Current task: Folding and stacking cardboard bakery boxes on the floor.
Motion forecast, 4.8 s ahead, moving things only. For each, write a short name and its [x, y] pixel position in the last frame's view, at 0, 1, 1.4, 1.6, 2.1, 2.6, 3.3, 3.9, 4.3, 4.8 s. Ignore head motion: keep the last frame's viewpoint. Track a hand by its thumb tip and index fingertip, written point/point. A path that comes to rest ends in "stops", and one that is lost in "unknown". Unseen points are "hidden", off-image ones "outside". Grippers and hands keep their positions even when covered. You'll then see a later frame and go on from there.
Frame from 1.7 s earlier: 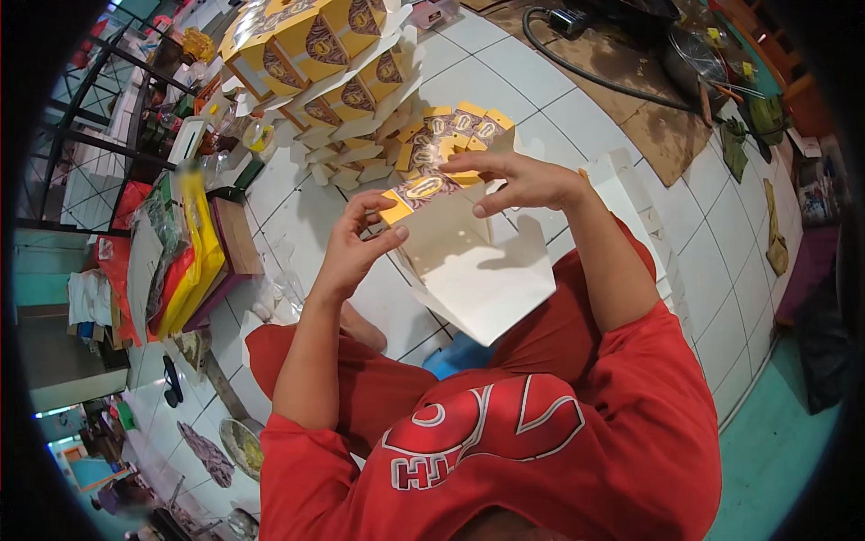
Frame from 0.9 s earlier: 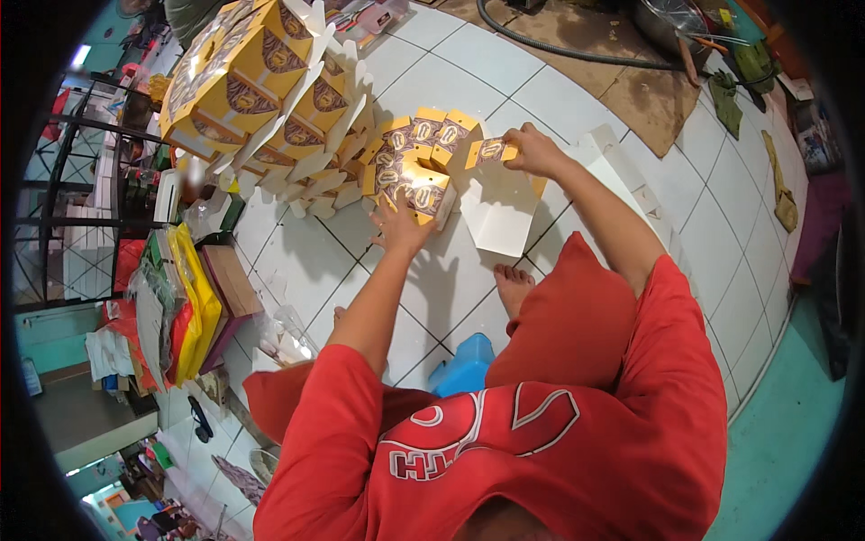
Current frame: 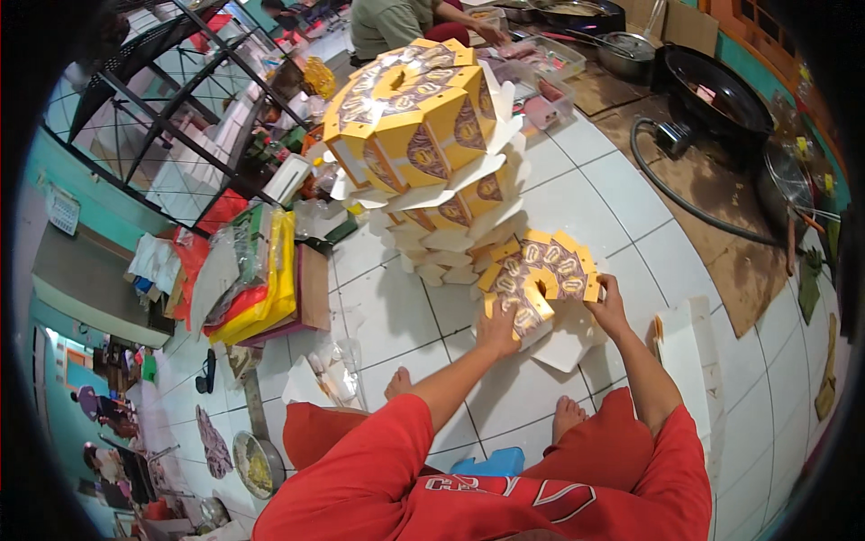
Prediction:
yellow wedge-shaped bakery box: hidden [644, 392] [647, 378] [660, 372] [701, 371] [443, 309] [357, 316] [383, 342] [426, 367] [424, 398]
left hand: [519, 346]/[514, 305] [501, 410]/[504, 381] [494, 422]/[500, 395] [503, 405]/[509, 378] [519, 407]/[526, 376] [445, 359]/[473, 365] [323, 350]/[342, 349] [388, 381]/[406, 379] [414, 394]/[415, 377] [431, 411]/[440, 392]
right hand: [584, 303]/[596, 279] [644, 390]/[644, 392] [653, 372]/[649, 378] [683, 366]/[682, 369] [723, 346]/[723, 347] [464, 343]/[473, 338] [394, 416]/[378, 378] [417, 356]/[424, 347] [443, 359]/[456, 351] [435, 387]/[439, 378]

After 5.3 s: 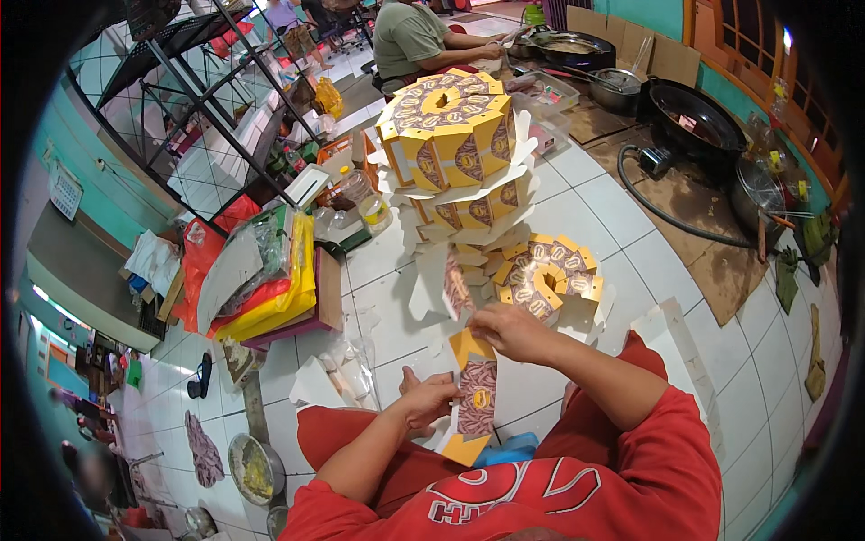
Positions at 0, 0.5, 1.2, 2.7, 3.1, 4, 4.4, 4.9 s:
yellow wedge-shaped bakery box: [469, 360] [464, 387] [432, 346] [416, 336] [436, 339] [481, 409] [498, 423] [508, 415]
left hand: [466, 386]/[473, 386] [468, 396]/[471, 384] [437, 342]/[442, 330] [429, 326]/[429, 318] [457, 369]/[454, 341] [499, 423]/[498, 423] [508, 429]/[516, 416] [509, 410]/[519, 405]
right hand: [477, 335]/[476, 327] [476, 369]/[466, 365] [469, 365]/[448, 350] [466, 342]/[462, 327] [474, 342]/[473, 313] [485, 369]/[481, 359] [505, 389]/[495, 381] [518, 375]/[513, 369]

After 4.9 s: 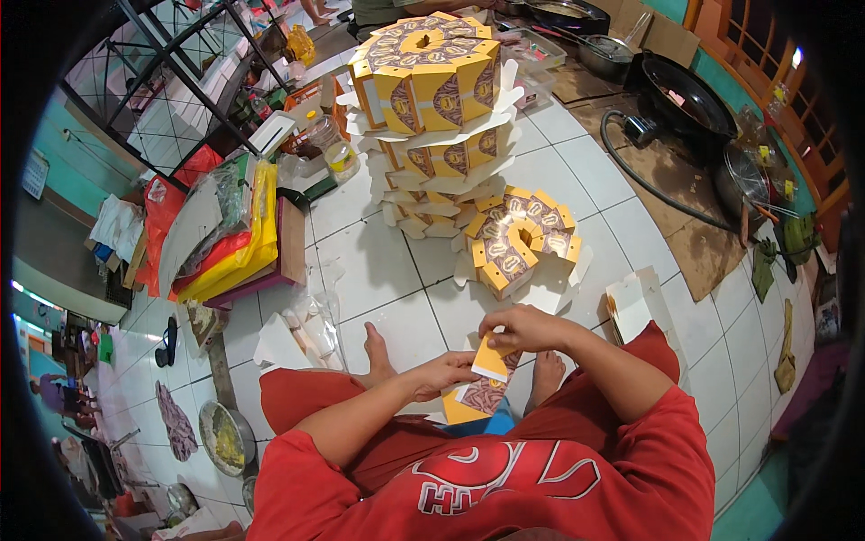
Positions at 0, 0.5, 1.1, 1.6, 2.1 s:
yellow wedge-shaped bakery box: [482, 379] [482, 373] [457, 343] [440, 306] [436, 302]
left hand: [483, 373]/[493, 368] [485, 375]/[494, 371] [456, 322]/[465, 314] [415, 285]/[421, 269] [419, 289]/[420, 278]
right hand: [493, 336]/[487, 329] [488, 334]/[482, 329] [478, 328]/[468, 307] [458, 336]/[455, 311] [465, 320]/[456, 299]

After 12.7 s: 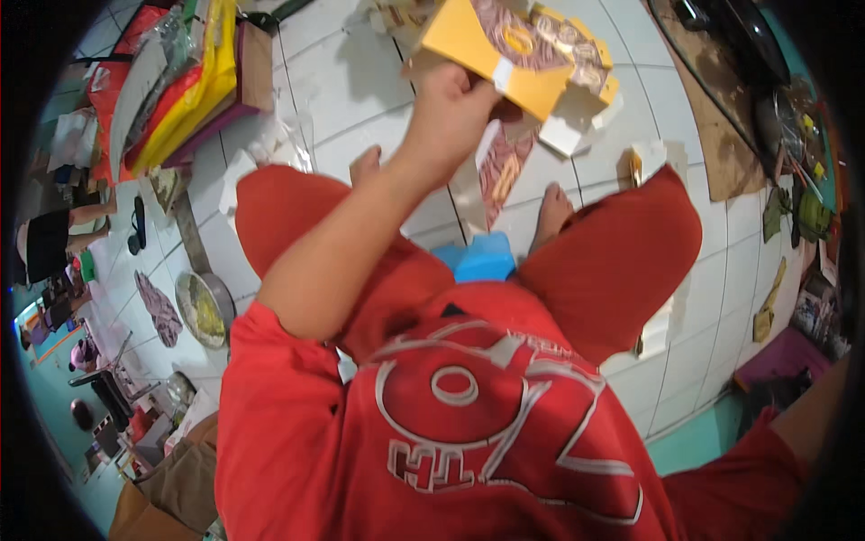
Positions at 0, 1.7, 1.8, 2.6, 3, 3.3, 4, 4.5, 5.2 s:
yellow wedge-shaped bakery box: [496, 68] [518, 29] [516, 25] [657, 87] [538, 166] [560, 206] [644, 139] [625, 115] [634, 134]
left hand: [507, 80]/[514, 75] [494, 97]/[504, 88] [497, 102]/[507, 90] [470, 91]/[428, 1] [456, 154]/[442, 68] [475, 196]/[473, 128] [514, 117]/[510, 69] [510, 104]/[508, 59] [508, 110]/[498, 64]

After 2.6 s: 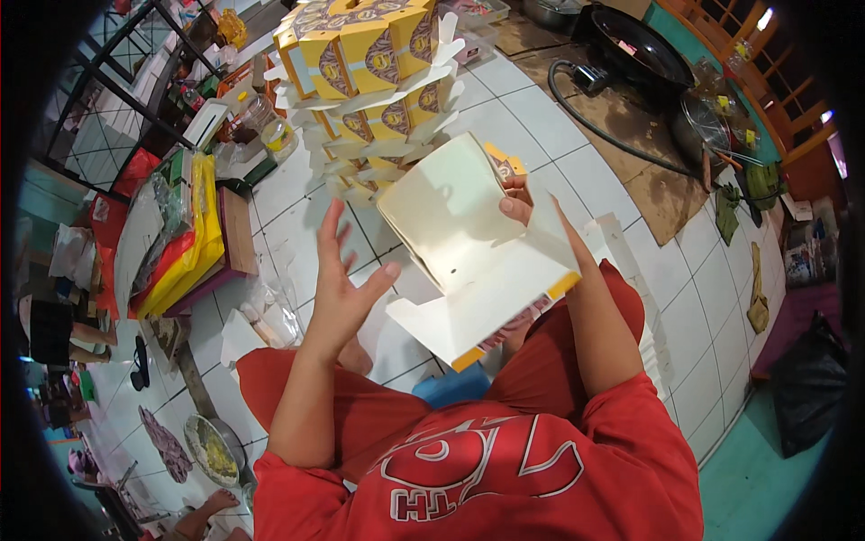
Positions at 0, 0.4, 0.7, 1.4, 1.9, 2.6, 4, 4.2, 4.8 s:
yellow wedge-shaped bakery box: [476, 250] [448, 312] [480, 332] [548, 245] [536, 225] [553, 235] [517, 237] stops
flat yellow and white bakery box blank: [619, 270] [619, 270] [619, 270] [619, 270] [619, 270] [619, 270] [659, 208] [496, 224] [404, 252]
left hand: [393, 269]/[351, 205] [400, 312]/[377, 245] [426, 337]/[415, 282] [454, 257]/[441, 216] [450, 244]/[441, 204] [450, 250]/[434, 210] [626, 342]/[623, 310] [508, 246]/[497, 212] [387, 282]/[340, 248]
right hand: [498, 202]/[499, 191] [463, 280]/[457, 253] [485, 306]/[473, 262] [537, 241]/[542, 213] [515, 242]/[527, 220] [533, 244]/[552, 224] [670, 217]/[665, 222] [537, 240]/[539, 239] [391, 295]/[376, 290]

